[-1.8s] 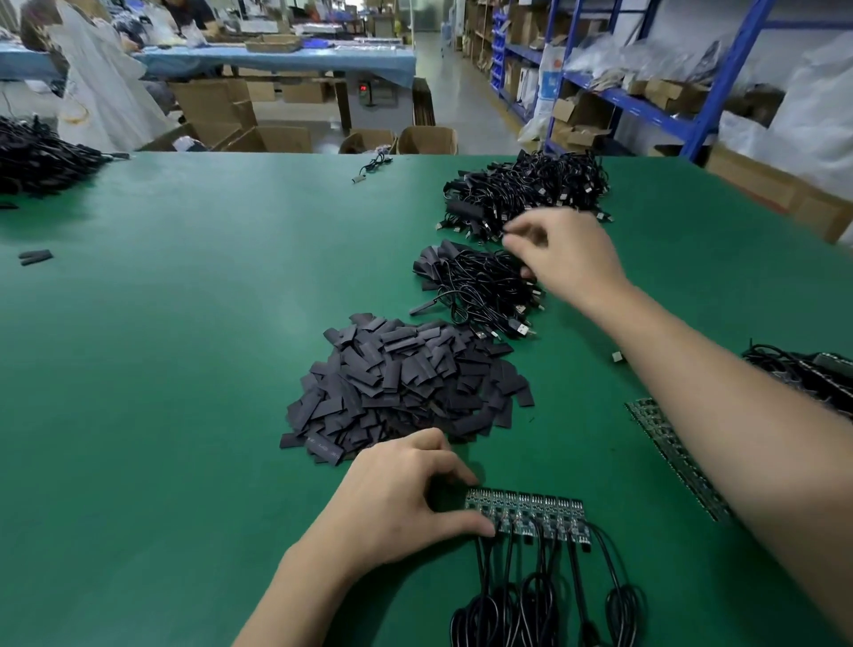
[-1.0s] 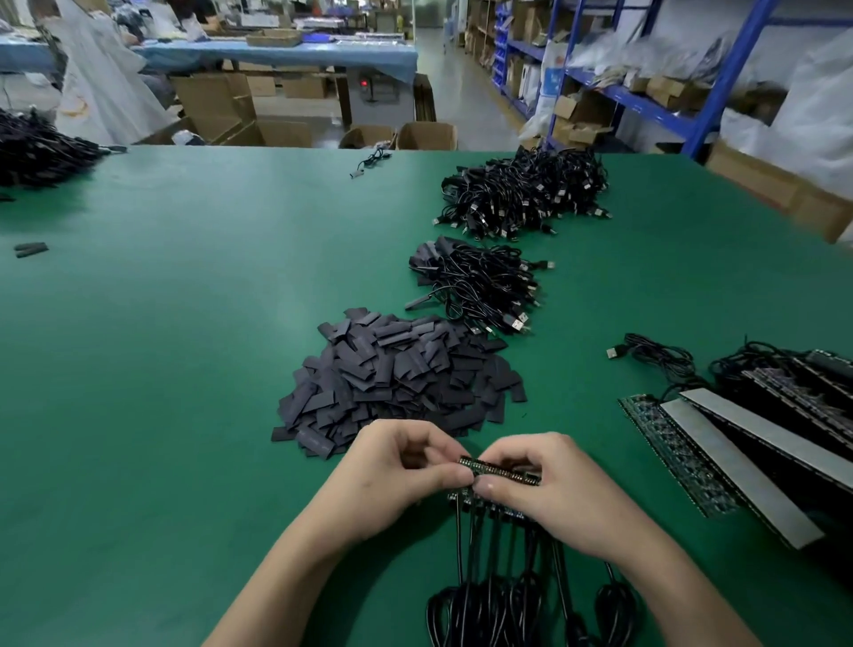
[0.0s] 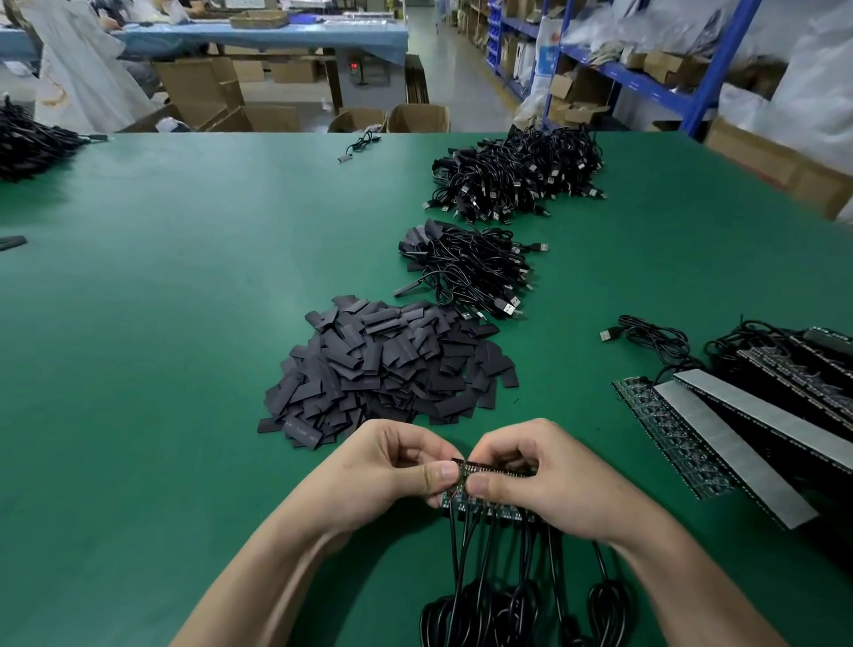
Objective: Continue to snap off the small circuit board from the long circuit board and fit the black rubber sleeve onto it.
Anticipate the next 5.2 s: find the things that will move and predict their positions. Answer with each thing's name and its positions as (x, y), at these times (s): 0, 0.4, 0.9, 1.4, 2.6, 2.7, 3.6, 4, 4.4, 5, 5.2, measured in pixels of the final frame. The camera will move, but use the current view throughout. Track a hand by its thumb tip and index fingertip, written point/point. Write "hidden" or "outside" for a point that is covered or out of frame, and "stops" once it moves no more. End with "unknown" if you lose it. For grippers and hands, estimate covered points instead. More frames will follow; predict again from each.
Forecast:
long circuit board with cables: (490, 494) (507, 499) (515, 506) stops
small circuit board with cable: (452, 486) (441, 462) (467, 434) (668, 283) (493, 408) (494, 408) (493, 410) (490, 421) (503, 408) (494, 420) (495, 420)
black rubber sleeve: hidden hidden (396, 464) (401, 468) (463, 430) (464, 431) (470, 431) (475, 441) (462, 440) (467, 447) (467, 447)
left hand: (459, 475)/(462, 474) (451, 452)/(448, 447) (419, 422)/(427, 413) (407, 473)/(406, 460) (468, 441)/(460, 416) (470, 442)/(461, 419) (470, 445)/(468, 416) (477, 455)/(476, 424) (473, 453)/(468, 426) (477, 457)/(474, 430) (478, 457)/(475, 429)
right hand: (462, 484)/(469, 490) (467, 478)/(469, 481) (449, 460)/(443, 478) (683, 319)/(625, 336) (483, 419)/(480, 439) (487, 423)/(478, 440) (485, 434)/(473, 439) (480, 442)/(462, 448) (488, 419)/(474, 425) (473, 444)/(466, 444) (471, 445)/(463, 447)

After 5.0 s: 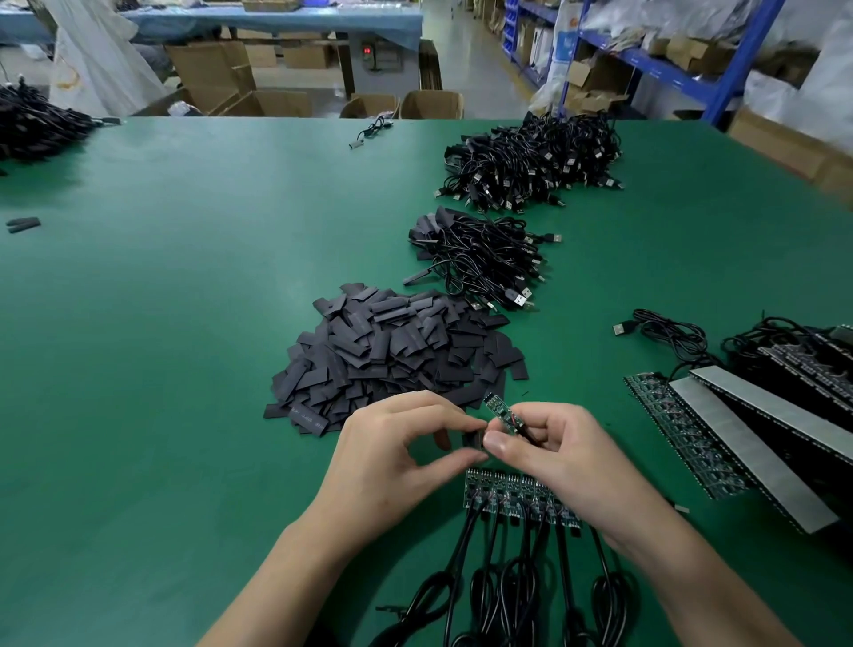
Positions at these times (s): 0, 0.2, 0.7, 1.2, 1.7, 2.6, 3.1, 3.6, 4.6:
right hand: (480, 436)/(473, 436) (478, 437)/(470, 439) (480, 438)/(469, 437) (486, 438)/(475, 437) (487, 441)/(479, 450) stops

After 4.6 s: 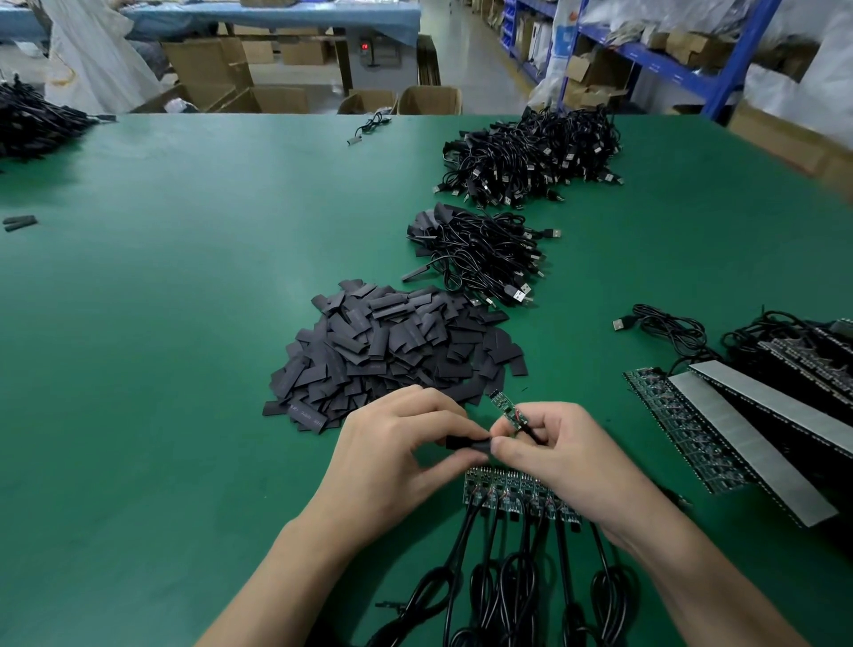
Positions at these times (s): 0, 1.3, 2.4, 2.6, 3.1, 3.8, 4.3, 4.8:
small circuit board with cable: (508, 408) (488, 428) (490, 440) (491, 436) stops
black rubber sleeve: (468, 443) (450, 425) (462, 436) (459, 433) (461, 429) (464, 431) stops
left hand: (488, 450)/(481, 433) (467, 431)/(459, 413) (478, 445)/(475, 425) (473, 443)/(471, 419) (474, 439)/(470, 415) (481, 437)/(471, 418) stops
right hand: (489, 442)/(484, 449) (492, 433)/(508, 455) (488, 444)/(496, 458) (499, 433)/(499, 448) (497, 428)/(494, 442) (497, 430)/(491, 438) (495, 427)/(489, 437) (492, 424)/(483, 444)

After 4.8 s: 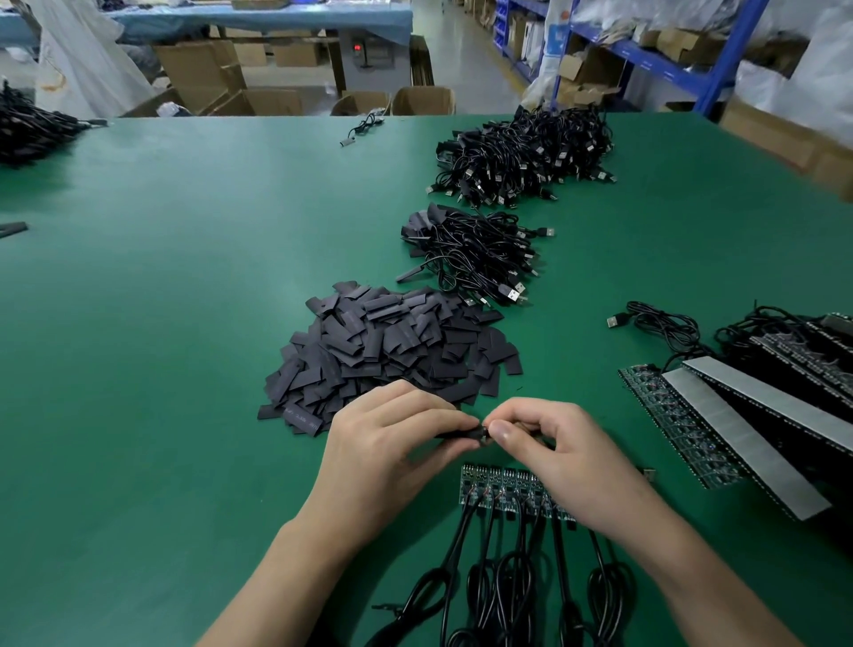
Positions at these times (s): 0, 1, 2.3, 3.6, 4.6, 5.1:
small circuit board with cable: (480, 434) (478, 402) (449, 395) hidden hidden hidden
black rubber sleeve: (462, 434) (472, 400) (444, 393) hidden hidden hidden
small circuit board with cable: hidden (466, 486) (466, 486) (475, 465) (449, 443) (597, 313)
left hand: (477, 432)/(466, 417) (455, 405)/(446, 387) (427, 383)/(428, 382) (481, 487)/(472, 447) (454, 431)/(452, 437) (464, 380)/(468, 366)
right hand: (487, 423)/(478, 444) (494, 404)/(502, 438) (505, 430)/(506, 410) (483, 466)/(490, 474) (477, 463)/(467, 438) (578, 336)/(551, 361)

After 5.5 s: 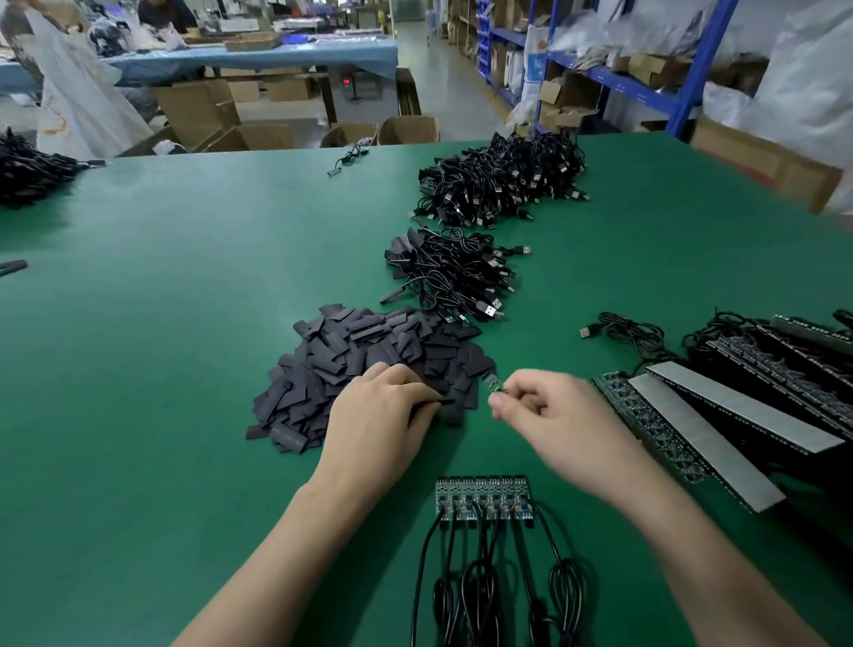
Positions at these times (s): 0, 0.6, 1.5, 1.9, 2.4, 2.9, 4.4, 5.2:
small circuit board with cable: (494, 386) (478, 413) (468, 429) (468, 431) (468, 437) (471, 446) (463, 412) (492, 251)
black rubber sleeve: (449, 412) (449, 429) (436, 422) (436, 424) (436, 427) (452, 442) (458, 410) (485, 252)
left hand: (440, 399)/(442, 396) (461, 445)/(455, 418) (436, 431)/(433, 411) (437, 428)/(437, 411) (440, 430)/(438, 413) (454, 449)/(456, 428) (442, 412)/(438, 404) (468, 506)/(446, 457)
right hand: (489, 397)/(506, 425) (465, 423)/(481, 449) (482, 422)/(480, 439) (479, 423)/(477, 440) (478, 428)/(475, 442) (475, 434)/(474, 453) (479, 428)/(480, 447) (502, 254)/(499, 262)

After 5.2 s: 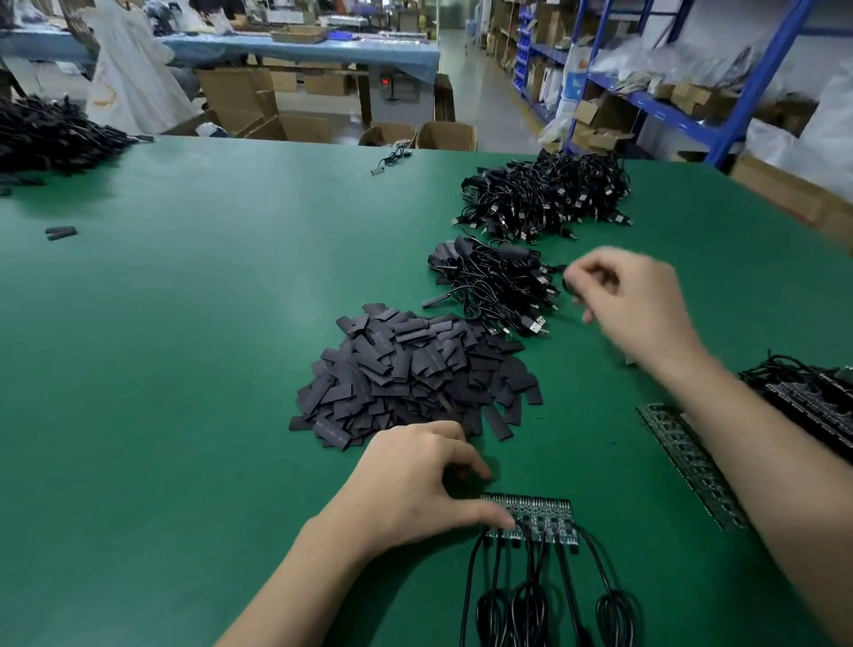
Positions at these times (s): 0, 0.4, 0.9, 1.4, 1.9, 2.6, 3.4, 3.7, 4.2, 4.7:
long circuit board with cables: (529, 520) (526, 514) (530, 505) (528, 492) (537, 487) (575, 496) stops
small circuit board with cable: (489, 514) (486, 510) (496, 498) (490, 485) (491, 474) (588, 410) (501, 394) (571, 366) (510, 397) (598, 315)
black rubber sleeve: hidden hidden hidden hidden hidden (478, 400) (474, 436) (472, 452) (470, 451) (402, 457)
left hand: (522, 525)/(491, 471) (506, 535)/(488, 484) (516, 496)/(507, 479) (500, 475)/(500, 472) (498, 468)/(501, 464) (486, 396)/(491, 383) (483, 431)/(502, 431) (465, 449)/(465, 466) (455, 442)/(462, 455) (401, 450)/(407, 469)
right hand: (566, 274)/(560, 281) (522, 358)/(517, 367) (502, 486)/(504, 491) (497, 472)/(495, 472) (500, 460)/(501, 467) (570, 434)/(543, 437) (506, 411)/(491, 408) (555, 385)/(545, 401) (499, 416)/(498, 434) (572, 338)/(552, 344)

